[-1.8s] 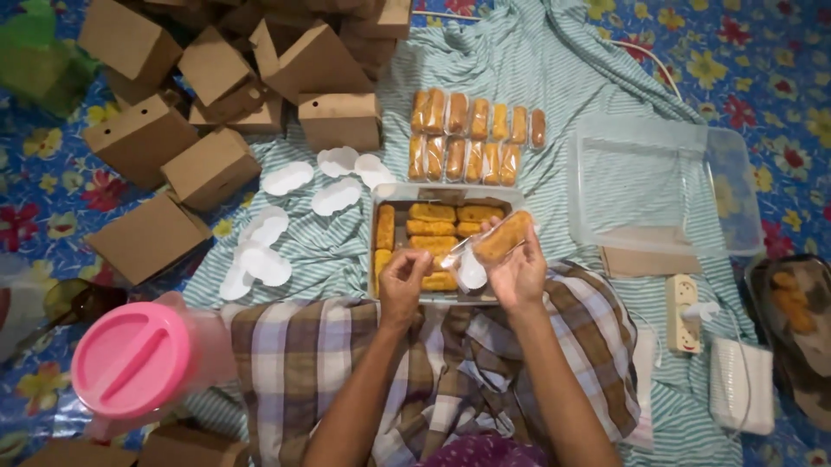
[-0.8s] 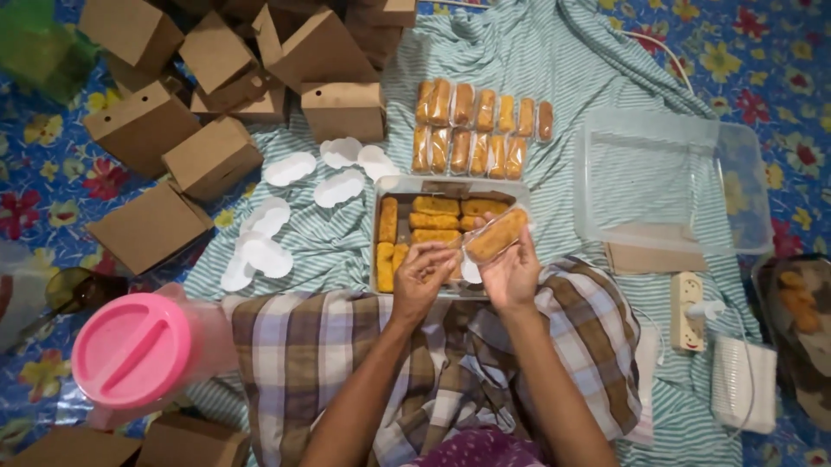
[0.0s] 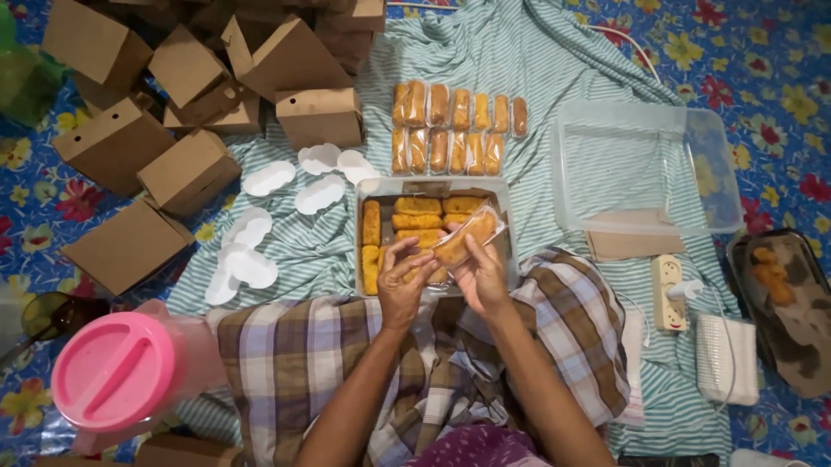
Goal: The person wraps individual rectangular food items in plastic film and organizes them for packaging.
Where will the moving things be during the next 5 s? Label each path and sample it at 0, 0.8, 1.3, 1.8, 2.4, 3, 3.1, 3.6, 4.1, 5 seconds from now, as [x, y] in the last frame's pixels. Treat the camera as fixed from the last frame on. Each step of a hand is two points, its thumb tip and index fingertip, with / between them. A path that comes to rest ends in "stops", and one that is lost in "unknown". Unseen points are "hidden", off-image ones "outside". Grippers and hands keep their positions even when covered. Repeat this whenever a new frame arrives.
golden breaded roll in clear plastic wrapper: [467, 239] [472, 236] [479, 237] [456, 249] [440, 238] [441, 243] [441, 244] [454, 254] [460, 285] [457, 286]
left hand: [438, 263]/[430, 253] [439, 261]/[431, 249] [415, 250]/[415, 255] [455, 274]/[442, 249] [446, 271]/[427, 239] [453, 278]/[432, 244] [453, 281]/[432, 243] [446, 263]/[441, 254] [444, 264]/[442, 260] [441, 269]/[442, 264]
right hand: [468, 236]/[453, 223] [473, 231]/[463, 219] [485, 231]/[469, 221] [460, 241]/[449, 228] [453, 242]/[455, 234] [464, 238]/[464, 240] [463, 238]/[464, 238] [472, 239]/[472, 239] [465, 263]/[466, 263] [475, 277]/[476, 277]

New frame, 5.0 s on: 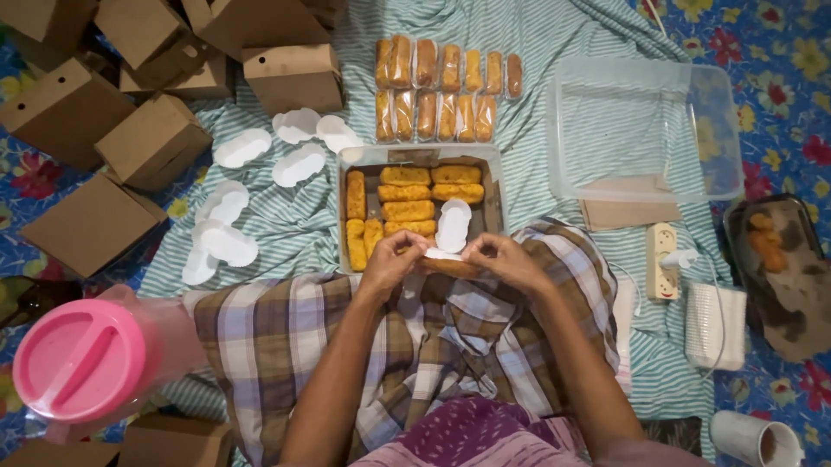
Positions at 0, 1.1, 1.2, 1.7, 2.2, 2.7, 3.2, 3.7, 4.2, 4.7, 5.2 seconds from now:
left hand: [431, 245]/[432, 240] [434, 240]/[432, 230] [431, 239]/[430, 231] [426, 233]/[428, 232] [424, 232]/[424, 236] [422, 231]/[423, 234] [420, 233]/[417, 233] [422, 247]/[430, 241] [429, 234]/[429, 239] [446, 281]/[443, 238] [438, 273]/[431, 235]
right hand: [466, 254]/[468, 254] [467, 255]/[481, 237] [467, 253]/[480, 237] [469, 252]/[478, 242] [467, 256]/[473, 250] [467, 255]/[474, 252] [474, 258]/[481, 252] [474, 265]/[475, 253] [480, 262]/[469, 254] [481, 261]/[467, 253] [488, 278]/[477, 270]

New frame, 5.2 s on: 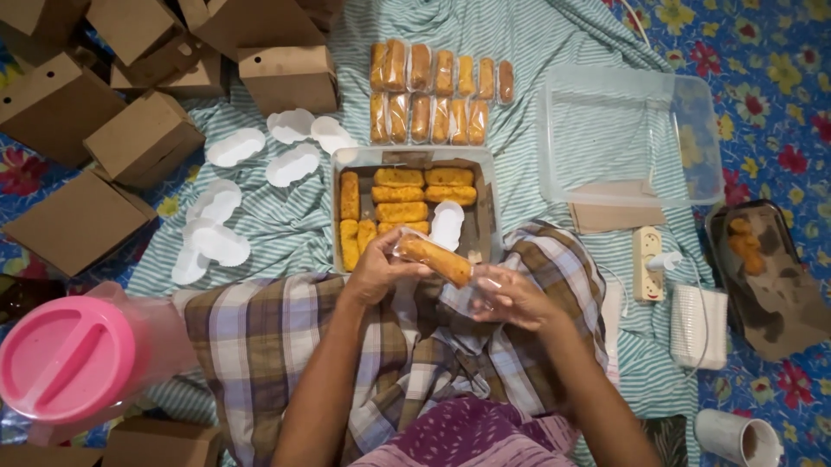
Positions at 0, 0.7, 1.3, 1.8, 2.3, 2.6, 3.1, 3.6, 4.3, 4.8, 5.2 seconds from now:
golden breaded roll in clear plastic wrapper: [435, 259] [448, 274] [468, 229] [482, 217] [482, 220] [479, 221] [486, 218] [475, 221] [478, 222] stops
left hand: [432, 274]/[425, 236] [436, 284]/[437, 241] [408, 231]/[415, 219] [427, 240]/[423, 237] [426, 239]/[424, 239] [429, 240]/[421, 228] [428, 242]/[424, 234] [429, 246]/[438, 229] [448, 257]/[440, 242] [438, 256]/[442, 248] [444, 263]/[444, 248]
right hand: [481, 280]/[470, 272] [445, 242]/[421, 252] [491, 201]/[467, 208] [505, 203]/[483, 202] [508, 210]/[484, 204] [504, 211]/[482, 207] [512, 207]/[491, 203] [497, 212]/[472, 209] [498, 210]/[474, 208] [499, 210]/[477, 211] [506, 212]/[482, 212]

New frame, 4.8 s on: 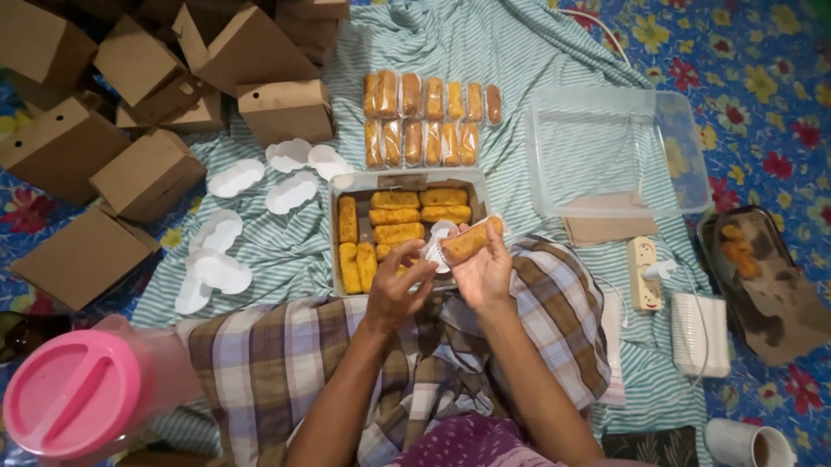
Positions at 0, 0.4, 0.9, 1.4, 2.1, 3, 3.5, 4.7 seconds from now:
golden breaded roll in clear plastic wrapper: [471, 240] [475, 241] [488, 236] [486, 237] [483, 241] [488, 241] [471, 245] [472, 240]
left hand: [434, 271]/[437, 264] [440, 278]/[439, 263] [417, 255]/[415, 239] [432, 267]/[431, 261] [424, 268]/[422, 271] [429, 270]/[428, 273] [435, 271]/[431, 246] [438, 271]/[437, 257]
right hand: [492, 224]/[470, 226] [498, 226]/[475, 227] [517, 221]/[495, 218] [513, 225]/[494, 219] [515, 229]/[491, 226] [518, 229]/[497, 224] [504, 235]/[476, 231] [454, 258]/[472, 232]

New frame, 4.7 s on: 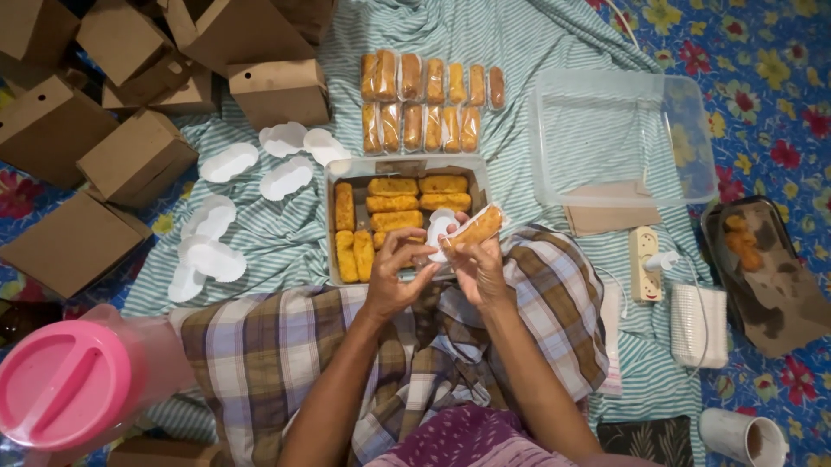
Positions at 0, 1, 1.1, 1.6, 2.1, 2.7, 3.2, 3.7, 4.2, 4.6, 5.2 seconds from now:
golden breaded roll in clear plastic wrapper: [473, 230] [471, 232] [470, 233] [469, 232] [468, 232] [465, 232] [465, 236] [459, 241] [457, 243] [451, 250] [444, 256]
left hand: [437, 262]/[436, 247] [439, 261]/[437, 258] [436, 258]/[435, 257] [447, 273]/[434, 264] [444, 263]/[439, 259] [438, 256]/[427, 254] [440, 260]/[437, 249] [435, 263]/[437, 255] [437, 261]/[435, 255] [438, 264]/[439, 255] [437, 268]/[430, 255]
right hand: [454, 247]/[472, 220] [465, 240]/[484, 213] [465, 242]/[484, 214] [465, 240]/[479, 213] [458, 245]/[479, 215] [454, 242]/[465, 216] [462, 226]/[453, 214] [457, 229]/[456, 217] [453, 233]/[446, 220] [443, 249]/[441, 224] [435, 262]/[439, 227]

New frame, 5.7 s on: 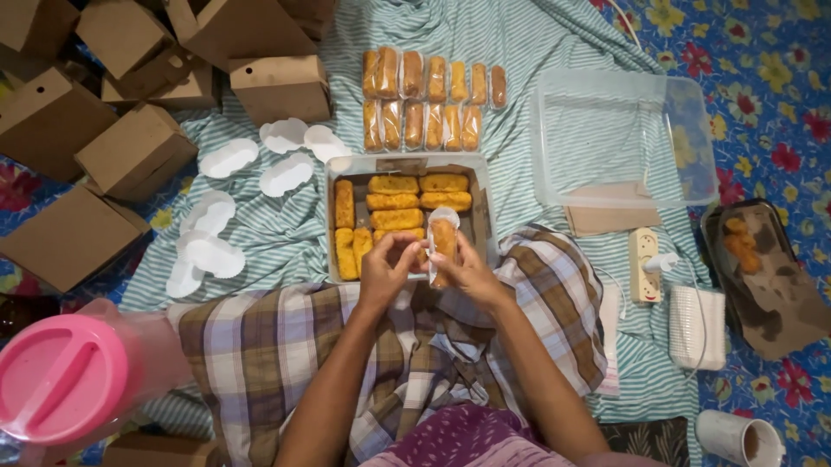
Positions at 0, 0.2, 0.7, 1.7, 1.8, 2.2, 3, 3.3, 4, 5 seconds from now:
golden breaded roll in clear plastic wrapper: [443, 252] [443, 250] [430, 262] [433, 266] [435, 267] [436, 270] [433, 282] [434, 287] [435, 294] [440, 271]
left hand: [424, 246]/[421, 239] [429, 247]/[425, 239] [412, 236]/[408, 230] [415, 261]/[420, 242] [414, 259]/[418, 244] [417, 259]/[419, 245] [401, 255]/[419, 250] [416, 265]/[425, 244] [423, 270]/[427, 263] [421, 260]/[420, 250]
right hand: [431, 261]/[438, 226] [430, 255]/[435, 224] [419, 284]/[418, 247] [426, 285]/[417, 246] [428, 290]/[420, 254] [431, 290]/[422, 255] [432, 301]/[410, 267] [435, 307]/[410, 282] [438, 314]/[407, 281] [434, 288]/[417, 255]

